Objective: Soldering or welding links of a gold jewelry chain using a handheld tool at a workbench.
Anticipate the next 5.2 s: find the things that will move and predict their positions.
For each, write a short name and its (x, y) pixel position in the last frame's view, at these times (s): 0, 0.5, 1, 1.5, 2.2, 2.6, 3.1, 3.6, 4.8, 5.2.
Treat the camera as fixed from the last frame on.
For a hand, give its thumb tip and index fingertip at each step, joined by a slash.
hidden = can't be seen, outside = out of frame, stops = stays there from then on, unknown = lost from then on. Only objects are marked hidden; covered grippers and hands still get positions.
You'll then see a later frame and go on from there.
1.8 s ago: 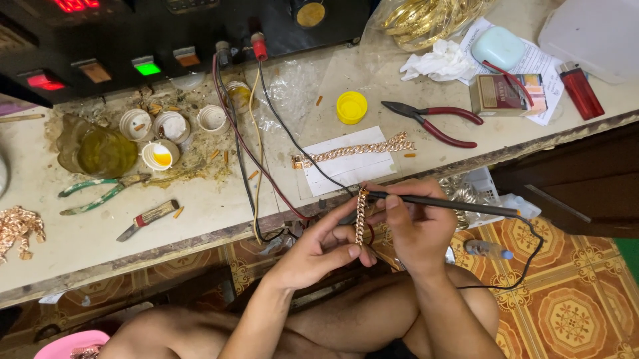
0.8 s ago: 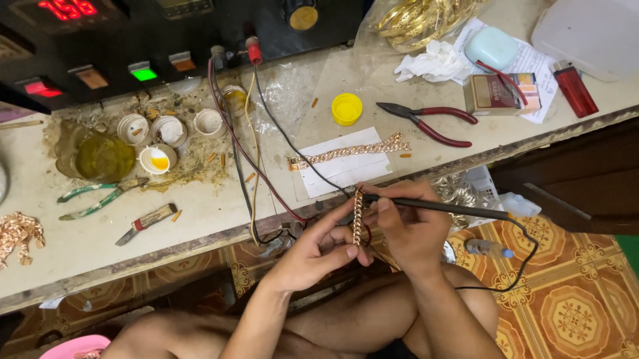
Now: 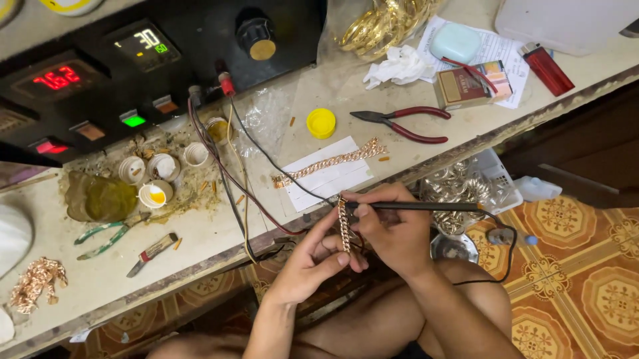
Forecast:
black corded pen tool: (414, 206) (413, 204) (412, 205) (434, 96) (362, 243) (387, 258) (362, 247) (374, 246) (392, 204) (365, 205)
rose-gold link chain: (344, 225) (344, 224) (343, 224) (345, 225) (350, 234) (348, 224) (351, 231) (349, 232) (338, 227) (319, 242)
crumpled white tissue: (397, 68) (397, 68) (397, 68) (397, 68) (335, 213) (356, 216) (343, 209) (340, 209) (434, 58) (434, 58)
left hand: (346, 260)/(338, 206) (346, 260)/(339, 206) (345, 260)/(337, 206) (346, 260)/(342, 205) (349, 257)/(353, 218) (348, 260)/(345, 203) (349, 257)/(347, 206) (348, 258)/(346, 212) (333, 276)/(338, 256) (311, 278)/(317, 270)
right hand: (360, 206)/(362, 202) (360, 203)/(362, 200) (359, 205)/(359, 201) (414, 72)/(411, 65) (346, 215)/(338, 205) (366, 228)/(365, 223) (354, 220)/(339, 212) (351, 223)/(344, 205) (360, 210)/(343, 190) (342, 210)/(325, 192)

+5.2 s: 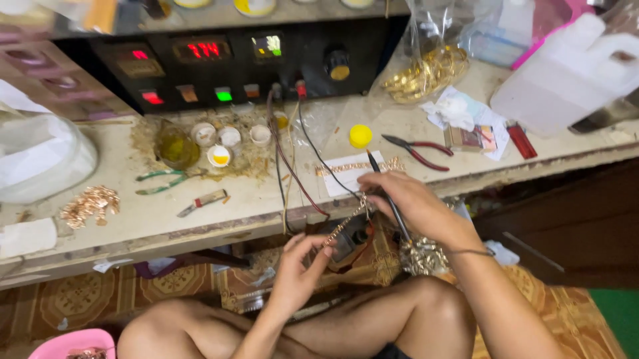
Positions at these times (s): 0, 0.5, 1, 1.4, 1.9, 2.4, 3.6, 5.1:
black corded pen tool: (389, 197) (396, 192) (418, 217) (417, 239) (450, 202) (456, 199) (423, 169) hidden
rose-gold link chain: (345, 221) (343, 218) (350, 228) (322, 225) (337, 201) (348, 188) (361, 160) (358, 162)
left hand: (332, 250)/(337, 246) (331, 252)/(336, 244) (320, 261)/(332, 244) (270, 252)/(274, 242) (262, 221)/(274, 207) (278, 205)/(286, 195) (312, 164)/(314, 166) (85, 226)/(70, 229)
right hand: (370, 199)/(361, 182) (373, 192)/(366, 169) (379, 213)/(375, 195) (372, 236)/(368, 218) (405, 192)/(404, 178) (416, 189)/(414, 178) (410, 162)/(405, 157) unknown

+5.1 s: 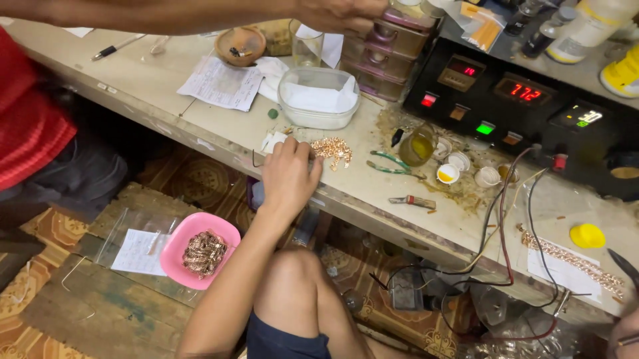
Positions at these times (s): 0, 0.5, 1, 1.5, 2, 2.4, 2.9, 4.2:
rose-gold link chain: hidden (322, 146) (340, 102) (485, 228) (577, 328) (562, 340) (573, 339) (563, 336)
left hand: (320, 162)/(309, 157) (317, 153)/(311, 152) (336, 93)/(333, 90) (472, 190)/(474, 194) (577, 327)/(586, 302) (560, 335)/(561, 280) (557, 338)/(568, 325) (553, 356)/(561, 352)

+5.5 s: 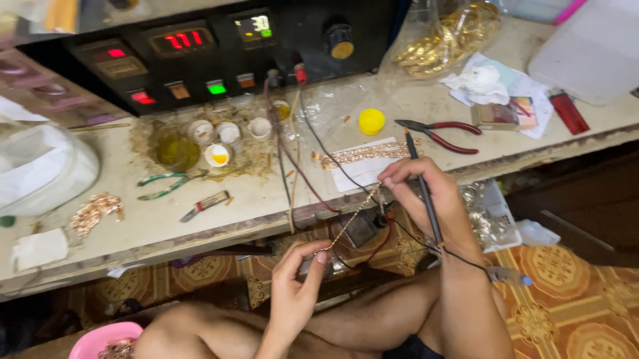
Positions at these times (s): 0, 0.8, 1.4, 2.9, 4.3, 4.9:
black corded pen tool: (423, 189) (419, 195) (419, 209) (379, 222) (385, 219) (391, 221)
rose-gold link chain: (354, 215) (345, 225) (345, 228) (337, 233) (341, 230) (356, 208)
left hand: (323, 255)/(329, 246) (314, 263)/(306, 240) (321, 274)/(314, 264) (317, 267)/(317, 263) (317, 257)/(322, 245) (362, 218)/(357, 201)
right hand: (389, 183)/(396, 182) (388, 187)/(386, 176) (383, 203)/(386, 191) (361, 214)/(355, 207) (362, 212)/(356, 204) (365, 211)/(362, 200)

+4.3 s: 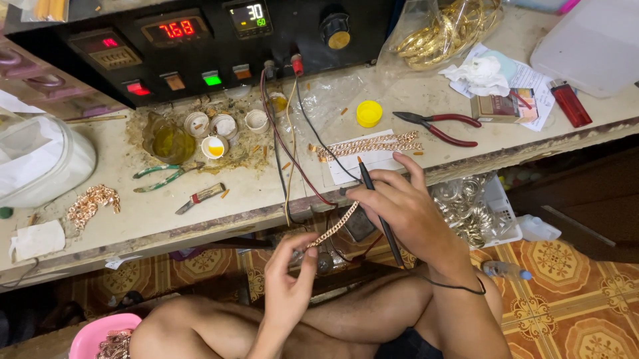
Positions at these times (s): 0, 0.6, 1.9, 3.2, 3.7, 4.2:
black corded pen tool: (380, 212) (387, 214) (390, 214) (400, 305) (398, 310) (401, 312)
rose-gold link chain: (336, 223) (351, 201) (346, 223) (366, 233) stops
left hand: (312, 250)/(318, 238) (357, 211)/(352, 194) (320, 261)/(316, 245) (356, 295)/(350, 284) (348, 302)/(355, 297) (359, 311)/(358, 303)
right hand: (357, 205)/(351, 197) (360, 204)/(357, 193) (371, 200)/(361, 192) (372, 288)/(372, 277) (364, 288)/(367, 279) (368, 292)/(371, 283)

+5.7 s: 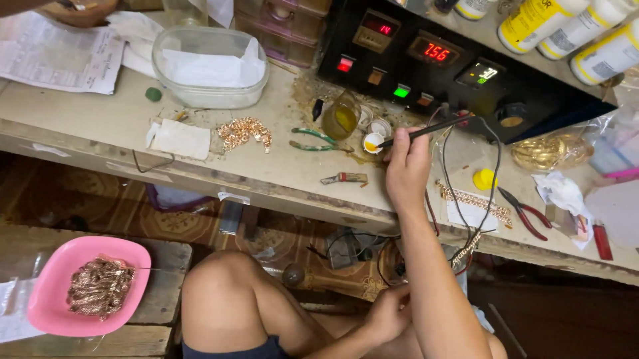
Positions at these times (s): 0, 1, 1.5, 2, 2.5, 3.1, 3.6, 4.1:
black corded pen tool: (423, 132) (413, 130) (569, 275) (519, 329) (517, 349) stops
rose-gold link chain: (463, 253) (459, 253) (440, 264) (460, 266) (480, 271) stops
left hand: (413, 302)/(418, 303) (410, 297)/(417, 289) (407, 304)/(410, 298) (433, 308)/(433, 303) (460, 318)/(460, 314) stops
right hand: (402, 132)/(397, 137) (392, 132)/(386, 136) (541, 260)/(538, 246) (482, 311)/(482, 310) (474, 327)/(479, 325) stops

